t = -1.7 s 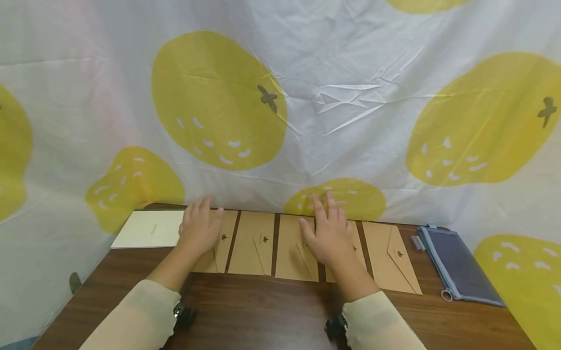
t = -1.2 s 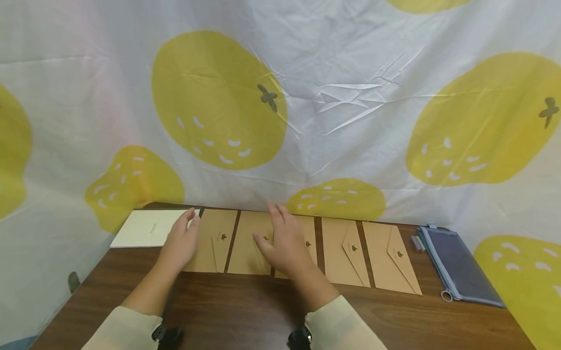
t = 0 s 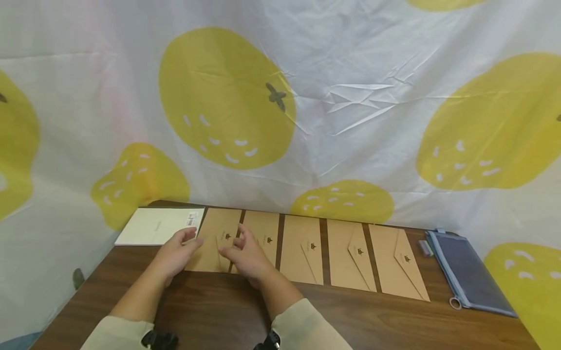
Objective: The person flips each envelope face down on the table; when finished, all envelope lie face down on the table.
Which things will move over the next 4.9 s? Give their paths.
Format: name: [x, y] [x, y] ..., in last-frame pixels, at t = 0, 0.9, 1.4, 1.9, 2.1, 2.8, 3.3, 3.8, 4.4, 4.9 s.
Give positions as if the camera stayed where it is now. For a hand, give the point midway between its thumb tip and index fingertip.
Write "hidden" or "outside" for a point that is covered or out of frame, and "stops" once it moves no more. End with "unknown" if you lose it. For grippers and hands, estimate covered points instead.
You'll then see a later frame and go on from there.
left hand: [207, 230] [225, 231] [221, 224] [207, 224] [205, 229] [208, 227] [237, 220] [251, 217] [256, 226] [261, 229]
right hand: [237, 231] [227, 233] [218, 235] [225, 235] [230, 234] [235, 228] [271, 221] [288, 223] [285, 229] [284, 231]

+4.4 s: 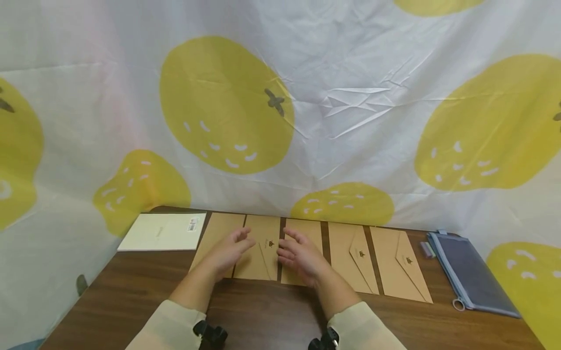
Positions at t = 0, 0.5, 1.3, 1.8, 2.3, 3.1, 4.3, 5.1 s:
left hand: [258, 230] [262, 232] [271, 228] [267, 225] [255, 224] [252, 230] [293, 224] [297, 232]
right hand: [286, 232] [285, 234] [268, 234] [266, 237] [275, 239] [282, 234] [336, 227] [329, 235]

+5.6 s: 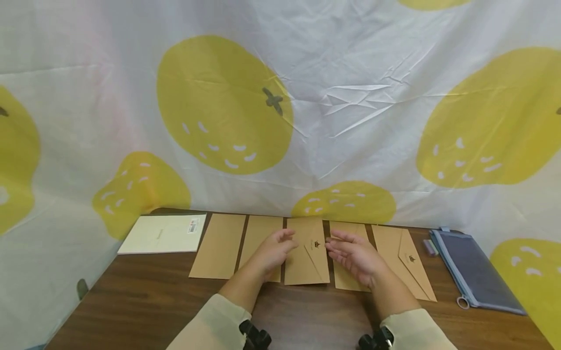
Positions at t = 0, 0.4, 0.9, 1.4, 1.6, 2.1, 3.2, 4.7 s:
left hand: [299, 233] [305, 236] [318, 240] [319, 237] [318, 237] [309, 233] [296, 238] [347, 247]
right hand: [331, 233] [325, 236] [319, 233] [317, 231] [317, 231] [315, 237] [329, 234] [377, 237]

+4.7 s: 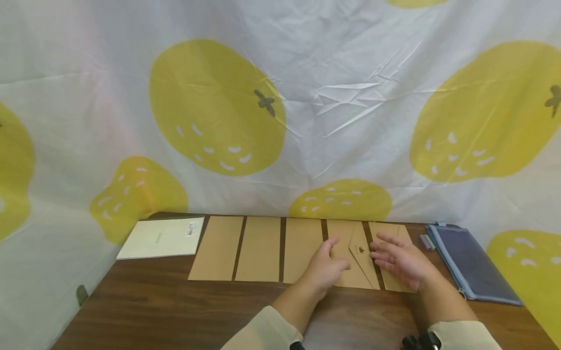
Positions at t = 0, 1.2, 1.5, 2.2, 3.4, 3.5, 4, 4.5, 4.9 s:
left hand: [344, 245] [357, 249] [360, 246] [357, 240] [338, 241] [339, 241] [346, 241] [372, 245] [388, 245]
right hand: [374, 234] [363, 234] [359, 230] [353, 231] [369, 233] [370, 233] [376, 231] [406, 229] [419, 233]

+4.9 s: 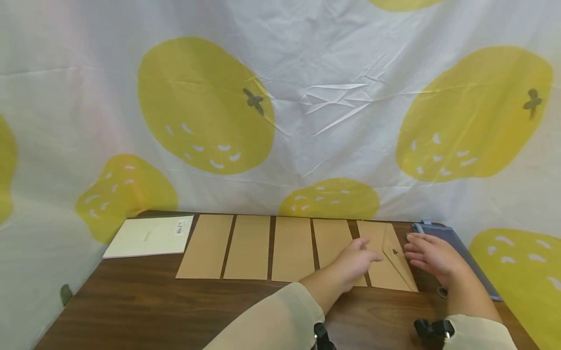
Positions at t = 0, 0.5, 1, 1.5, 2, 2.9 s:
left hand: [375, 243] [378, 249] [388, 252] [392, 240] [382, 236] [371, 247]
right hand: [405, 231] [406, 234] [396, 229] [386, 226] [382, 231] [401, 227]

